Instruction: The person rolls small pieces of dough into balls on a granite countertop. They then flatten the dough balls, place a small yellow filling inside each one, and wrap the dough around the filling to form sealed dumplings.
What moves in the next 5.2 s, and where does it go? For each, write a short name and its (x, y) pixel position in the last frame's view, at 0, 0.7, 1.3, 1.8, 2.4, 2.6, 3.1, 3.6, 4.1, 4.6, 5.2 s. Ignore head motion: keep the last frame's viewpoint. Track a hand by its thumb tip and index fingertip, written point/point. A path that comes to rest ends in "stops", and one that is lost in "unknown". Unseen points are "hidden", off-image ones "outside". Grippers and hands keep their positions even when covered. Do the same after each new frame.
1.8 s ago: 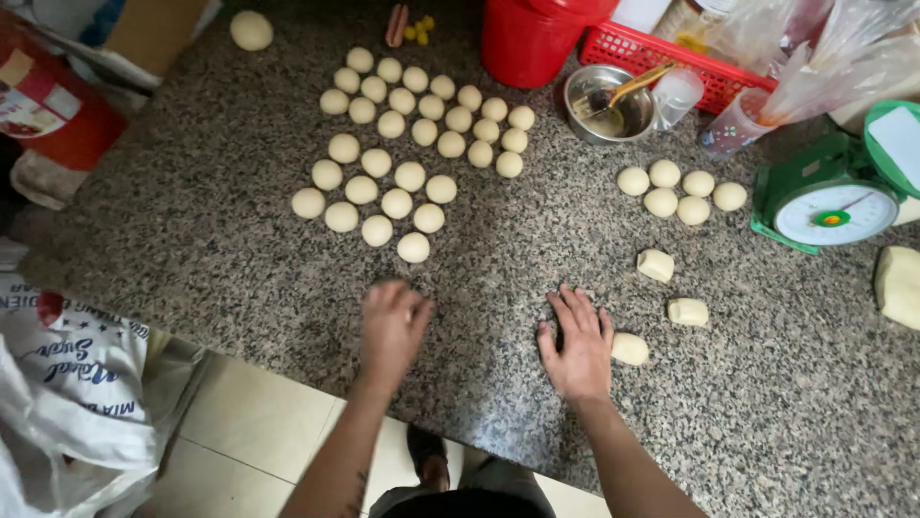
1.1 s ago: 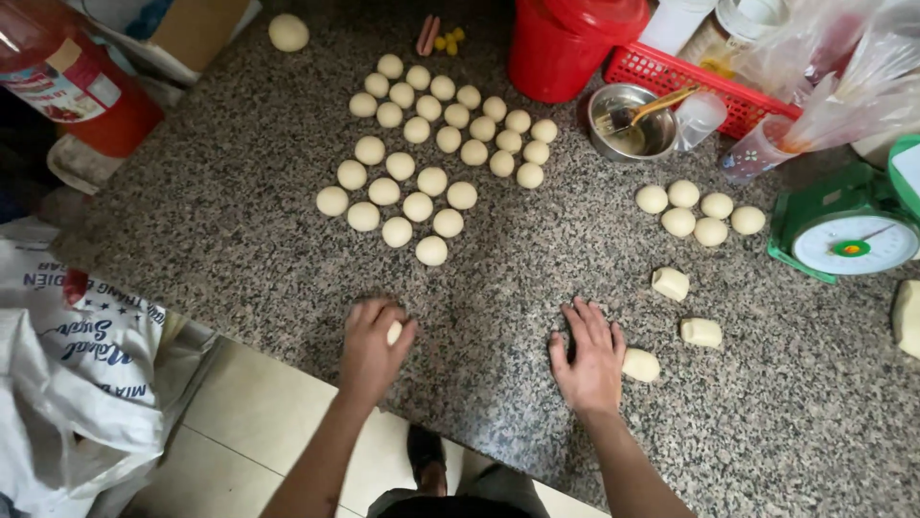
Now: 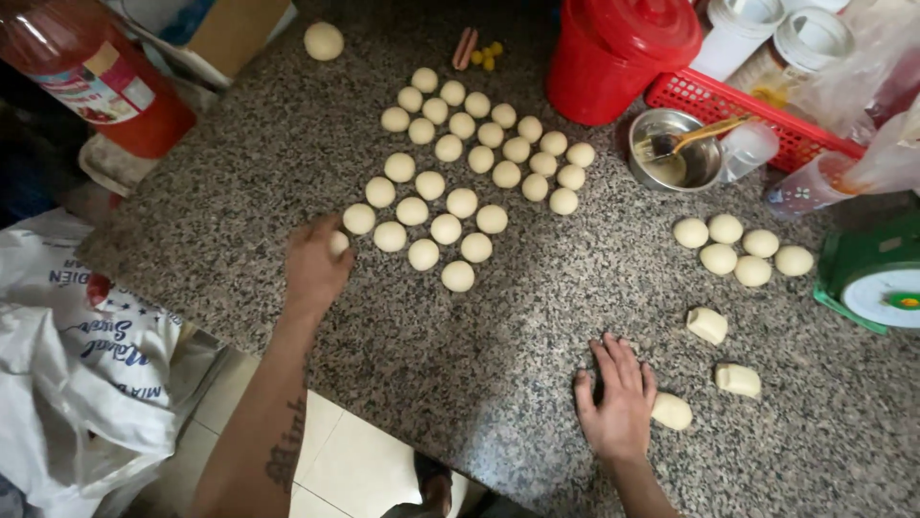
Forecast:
small dough piece: (671, 411) (665, 407) (529, 369) hidden hidden hidden hidden hidden hidden hidden (505, 333)
left hand: (350, 247)/(340, 216) (457, 344)/(452, 320) (459, 340)/(459, 321) (543, 369)/(526, 359) (561, 313)/(534, 326) (541, 371)/(527, 374) (536, 343)/(517, 346) (551, 317)/(534, 321) (557, 334)/(533, 350) (563, 377)/(529, 387) (526, 333)/(511, 339)
right hand: (582, 375)/(593, 343) (643, 404)/(663, 379) (531, 358)/(528, 345) (622, 379)/(641, 352) stops

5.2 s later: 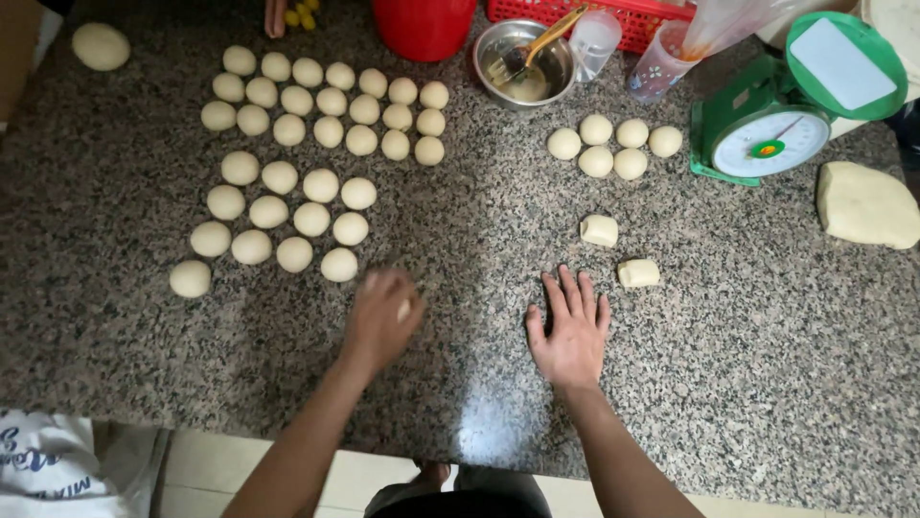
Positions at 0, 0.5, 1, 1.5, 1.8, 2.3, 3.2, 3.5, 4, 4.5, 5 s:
small dough piece: (404, 309) (407, 296) (406, 304) (404, 312) (403, 317) (348, 307) (246, 291) (245, 280) (234, 287) stops
small dough piece: (599, 230) (599, 230) (599, 230) (599, 230) (599, 230) (599, 230) (599, 230) (599, 230) (599, 230) (515, 260) hidden
left hand: (428, 302)/(415, 313) (424, 281)/(409, 296) (437, 286)/(425, 300) (457, 333)/(436, 353) (426, 299)/(414, 312) (443, 341)/(425, 351) (262, 292)/(231, 258) (260, 284)/(232, 253) (386, 345)/(375, 316) (389, 348)/(380, 323) (486, 322)/(471, 325)
right hand: (531, 312)/(544, 279) (532, 312)/(545, 280) (533, 312)/(546, 280) (533, 313)/(545, 281) (533, 313)/(545, 281) (533, 311)/(546, 280) (533, 309)/(548, 275) (532, 308)/(546, 274) (574, 277)/(577, 252) (505, 256)/(504, 234) (485, 280)/(482, 247)

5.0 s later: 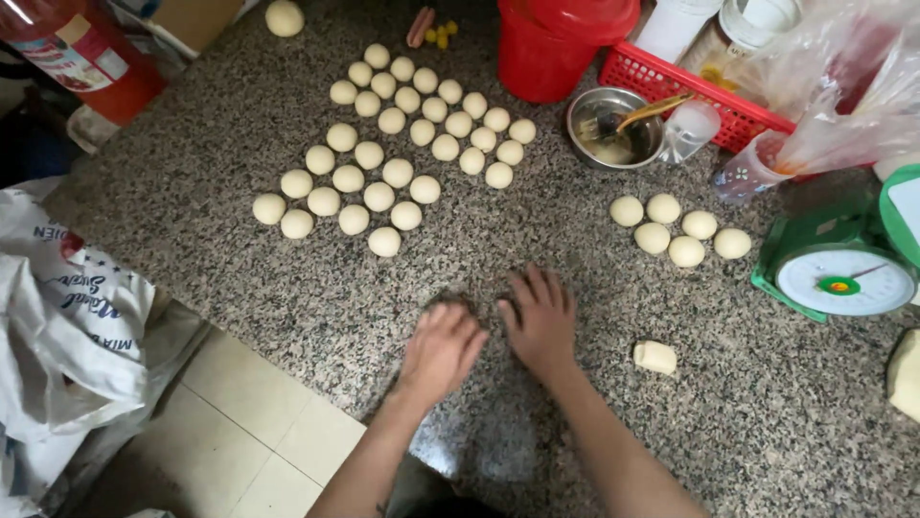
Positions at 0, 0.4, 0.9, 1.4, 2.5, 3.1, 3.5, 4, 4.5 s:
small dough piece: hidden hidden hidden hidden hidden (414, 357) (403, 350) (390, 341) (390, 312)
left hand: (488, 336)/(475, 335) (479, 318)/(461, 325) (473, 356)/(456, 354) (445, 354)/(438, 357) (443, 306)/(436, 317) (437, 351)/(427, 350) (448, 364)/(435, 359) (411, 335)/(404, 334) (412, 297)/(398, 305)

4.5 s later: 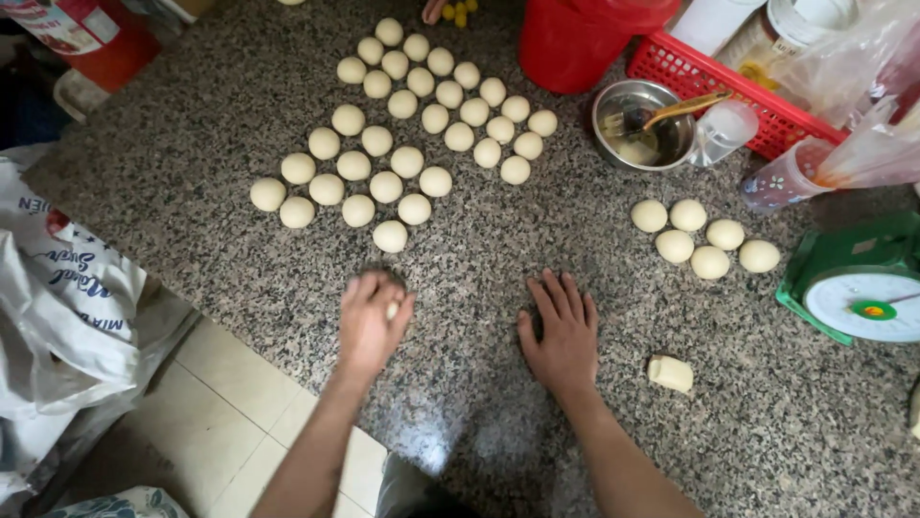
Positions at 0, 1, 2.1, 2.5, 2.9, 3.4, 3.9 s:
small dough piece: (392, 309) hidden (389, 315) (381, 317) (385, 322) (400, 327) (399, 382)
left hand: (417, 295)/(401, 302) (445, 331)/(432, 339) (413, 299)/(400, 304) (406, 301)/(394, 310) (411, 311)/(395, 313) (431, 317)/(414, 316) (420, 378)/(413, 356)

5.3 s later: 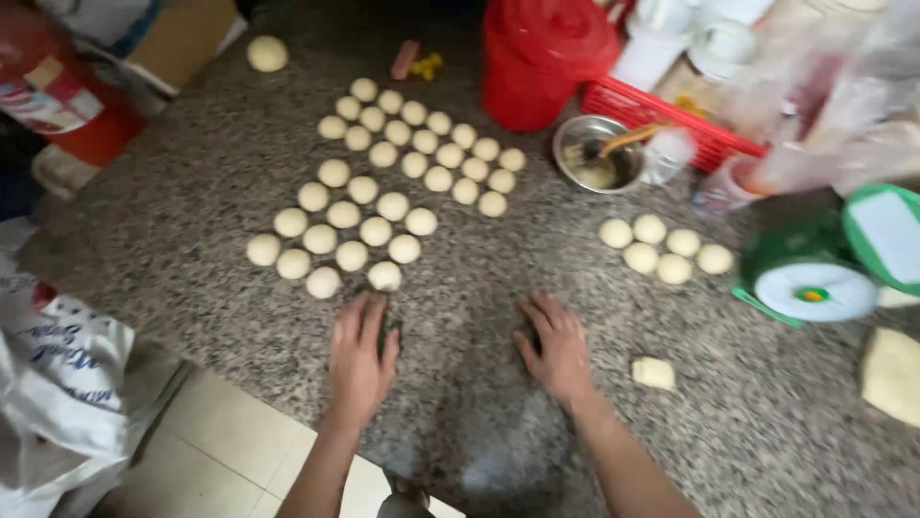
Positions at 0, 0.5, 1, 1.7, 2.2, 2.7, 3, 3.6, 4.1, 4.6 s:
small dough piece: (653, 374) (641, 373) (475, 368) hidden hidden (445, 352) (442, 346) (436, 333) (440, 318) (438, 321)
left hand: (393, 328)/(383, 296) (435, 373)/(428, 345) (440, 346)/(433, 330) (491, 358)/(480, 357) (475, 375)/(467, 365) (449, 334)/(439, 348) (479, 370)/(470, 373) (455, 321)/(442, 328) (457, 308)/(446, 311) (476, 312)/(461, 330)
right hand: (514, 334)/(519, 303) (634, 383)/(630, 357) (479, 346)/(473, 332) (553, 349)/(561, 317) stops

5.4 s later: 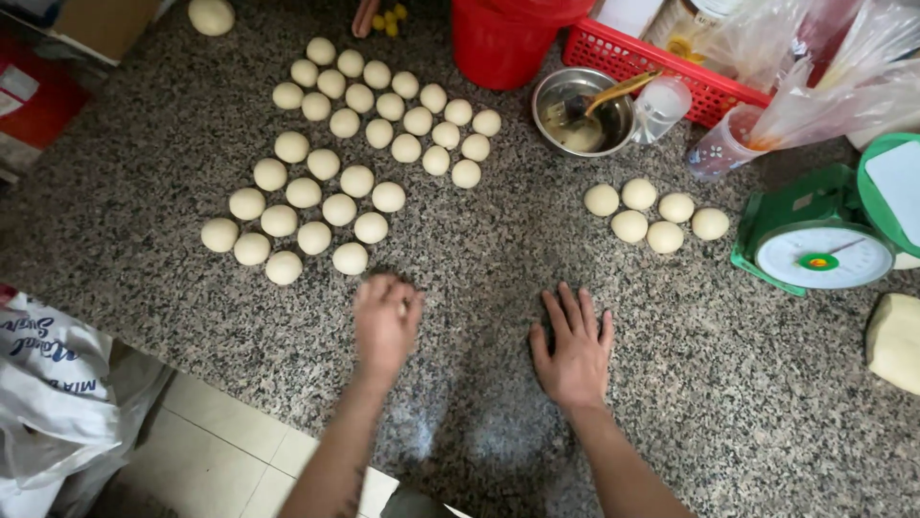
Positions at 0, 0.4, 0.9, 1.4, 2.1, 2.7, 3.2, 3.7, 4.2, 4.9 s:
small dough piece: (401, 309) (395, 314) hidden hidden (375, 322) (374, 358) (372, 390) (327, 280) stops
left hand: (419, 291)/(410, 300) (421, 301)/(406, 307) (428, 305)/(412, 313) (444, 345)/(428, 350) (399, 305)/(384, 313) (427, 375)/(418, 366) (385, 405)/(382, 363) (337, 294)/(314, 241) (342, 300)/(311, 260) (446, 390)/(423, 346)
right hand: (535, 327)/(543, 292) (533, 327)/(542, 293) (533, 327)/(542, 292) (534, 327)/(542, 293) (533, 326)/(542, 292) (535, 325)/(546, 292) (533, 325)/(543, 292) (535, 327)/(547, 293) (534, 326)/(546, 292) (588, 399)/(589, 361)

